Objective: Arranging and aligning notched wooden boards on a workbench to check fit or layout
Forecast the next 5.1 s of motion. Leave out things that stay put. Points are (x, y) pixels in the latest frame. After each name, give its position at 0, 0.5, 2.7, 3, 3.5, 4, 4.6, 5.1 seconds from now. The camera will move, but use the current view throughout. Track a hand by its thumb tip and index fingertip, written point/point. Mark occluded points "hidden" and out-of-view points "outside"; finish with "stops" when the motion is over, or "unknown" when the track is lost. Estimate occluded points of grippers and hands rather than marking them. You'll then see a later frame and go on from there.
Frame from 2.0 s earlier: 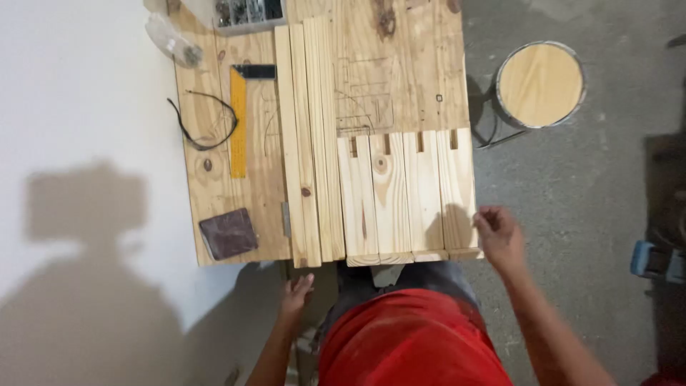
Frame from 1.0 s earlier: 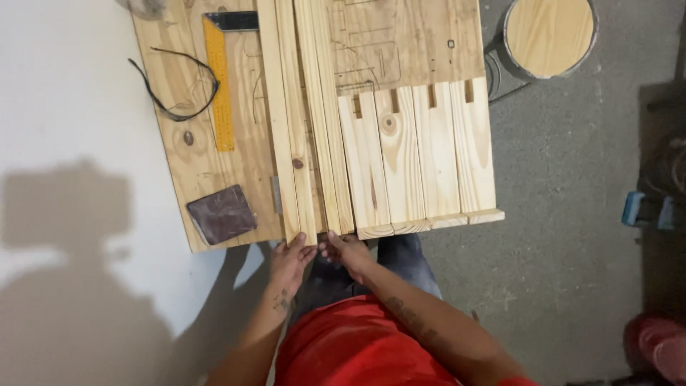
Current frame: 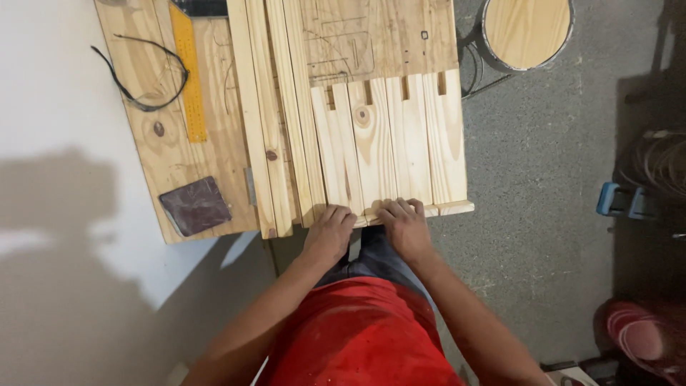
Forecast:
notched pine board with end cap: (338, 153) (338, 153) (338, 153) (338, 153) (338, 153) (338, 153) (338, 158) (331, 171)
notched pine board with round knot: (374, 149) (374, 149) (374, 149) (374, 149) (374, 149) (374, 149) (373, 155) (369, 167)
left hand: (358, 229)/(355, 218) (360, 220)/(356, 221) (341, 230)/(349, 224) (358, 231)/(355, 219) (368, 225)/(367, 224) (352, 249)/(336, 237) (348, 229)/(343, 219) (353, 243)/(307, 240)

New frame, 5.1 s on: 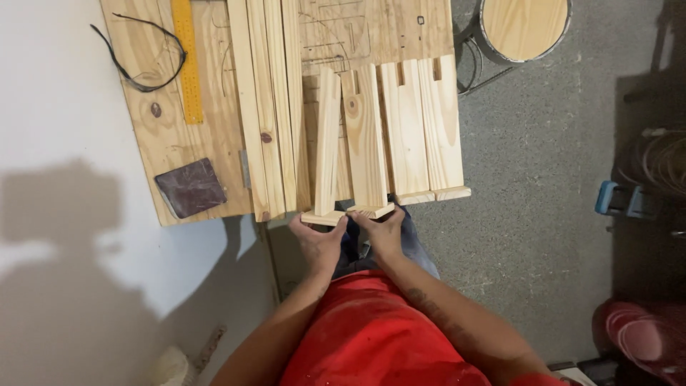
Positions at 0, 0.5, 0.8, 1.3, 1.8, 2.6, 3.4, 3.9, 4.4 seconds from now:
long narrow pine strip: (296, 99) (296, 99) (296, 99) (296, 99) (296, 99) (296, 99) (294, 92) (297, 94) (305, 75)
left hand: (349, 220)/(302, 217) (345, 221)/(314, 215) (348, 221)/(313, 215) (350, 226)/(317, 218) (346, 228)/(318, 220) (337, 211)/(327, 205) (298, 211)/(300, 215) (302, 206)/(307, 213) (331, 208)/(332, 214)
right hand: (347, 216)/(385, 209) (344, 219)/(384, 212) (346, 218)/(387, 212) (357, 217)/(385, 211) (352, 221)/(387, 212) (374, 203)/(377, 199) (342, 252)/(343, 244) (310, 213)/(312, 203) (326, 182)/(333, 171)

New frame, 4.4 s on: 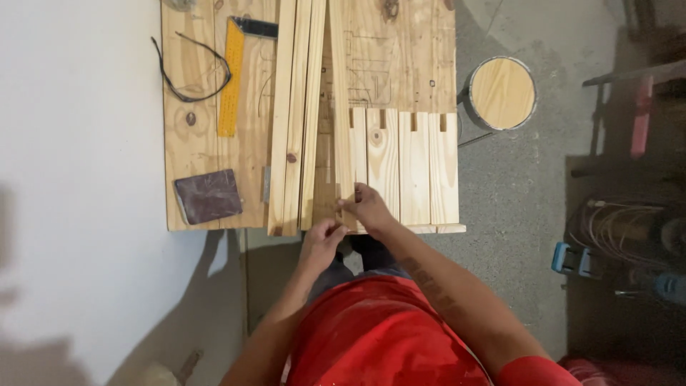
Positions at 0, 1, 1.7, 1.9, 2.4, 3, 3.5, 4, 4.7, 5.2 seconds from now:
notched pine board with round knot: (383, 169) (383, 169) (379, 172) (380, 170) (386, 172) (397, 175) (391, 178) (387, 170) (386, 182) (385, 178)
long narrow pine strip: (341, 107) (379, 89) (376, 96) (379, 103) (373, 105) (367, 83) (365, 74) (363, 81) (376, 105) (376, 105)
left hand: (349, 225)/(346, 231) (373, 179)/(357, 178) (378, 178)/(359, 179) (378, 180)/(362, 189) (366, 185)/(357, 191) (362, 185)/(355, 190) (359, 208)/(352, 188) (367, 192)/(358, 189) stops
right hand: (341, 203)/(347, 195) (402, 210)/(398, 206) (381, 226)/(378, 224) (379, 226)/(383, 221) (377, 228)/(390, 222) (415, 234)/(450, 231) (406, 249)/(429, 258) (411, 239)/(419, 234) (390, 245)/(383, 238) (388, 236)/(384, 233)

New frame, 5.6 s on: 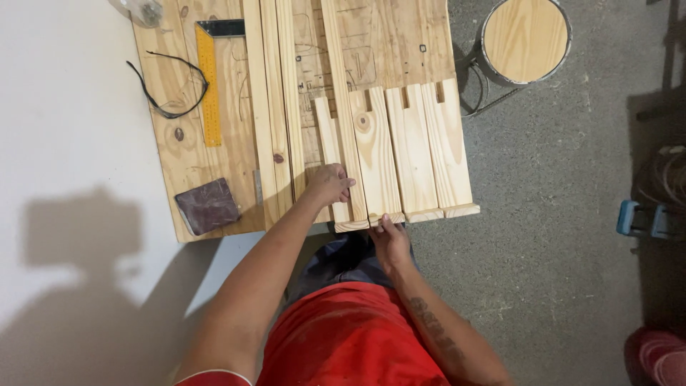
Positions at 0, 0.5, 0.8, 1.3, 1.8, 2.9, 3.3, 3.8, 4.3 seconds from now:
long narrow pine strip: (341, 94) (343, 105) (341, 108) (342, 106) (344, 112) (331, 111) (331, 111) (342, 110) (340, 105)
left hand: (352, 182)/(347, 185) (356, 181)/(361, 156) (366, 185)/(363, 164) (364, 186)/(361, 162) (369, 182)/(362, 157) (353, 181)/(349, 159) (361, 184)/(355, 162) stops
right hand: (383, 217)/(383, 213) (381, 213)/(367, 227) (366, 225)/(364, 228) (365, 224)/(365, 227) (366, 224)/(366, 227) (366, 227)/(365, 230) (366, 226)/(365, 229) (367, 226)/(366, 228) (356, 230)/(355, 239)

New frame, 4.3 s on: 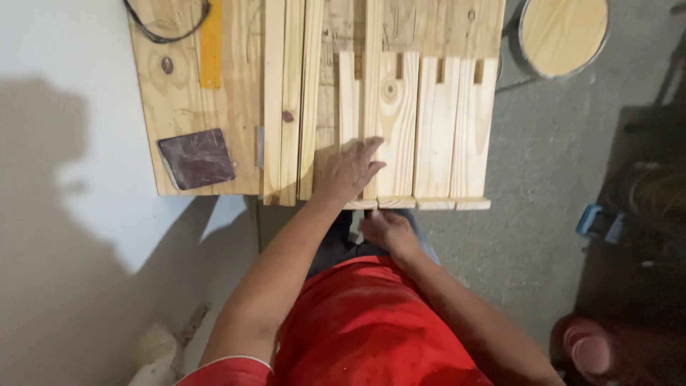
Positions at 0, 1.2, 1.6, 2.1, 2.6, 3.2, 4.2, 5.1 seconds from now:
left hand: (384, 164)/(382, 140) (382, 162)/(361, 136) (367, 169)/(362, 133) (369, 171)/(362, 131) (376, 154)/(364, 129) (376, 162)/(365, 131) (382, 158)/(364, 140) (371, 157)/(367, 163)
right hand: (366, 213)/(361, 221) (399, 56)/(365, 61) (380, 49)/(367, 60) (378, 41)/(358, 58) (395, 26)/(382, 34) (408, 74)/(406, 50) (375, 103)/(377, 88) (363, 103)/(378, 91)

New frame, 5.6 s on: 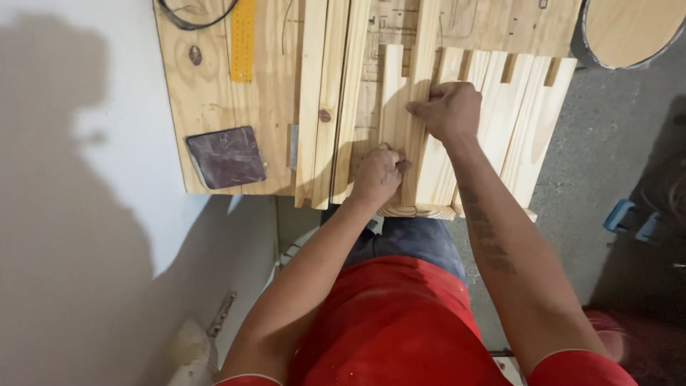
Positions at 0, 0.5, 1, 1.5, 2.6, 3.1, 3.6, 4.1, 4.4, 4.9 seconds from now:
left hand: (402, 168)/(402, 165) (432, 167)/(395, 163) (423, 172)/(412, 166) (417, 172)/(400, 169) (404, 178)/(390, 147) (396, 213)/(387, 212) (397, 211)/(395, 209) (398, 209)/(398, 207) (401, 205)/(405, 199) (401, 211)/(406, 199)
right hand: (409, 114)/(428, 98) (406, 106)/(428, 114) (415, 141)/(427, 118) (408, 141)/(413, 130) (405, 150)/(417, 142) (401, 151)/(416, 139) (405, 151)/(416, 143) (401, 151)/(418, 149) (407, 149)/(422, 141) (405, 150)/(422, 140)

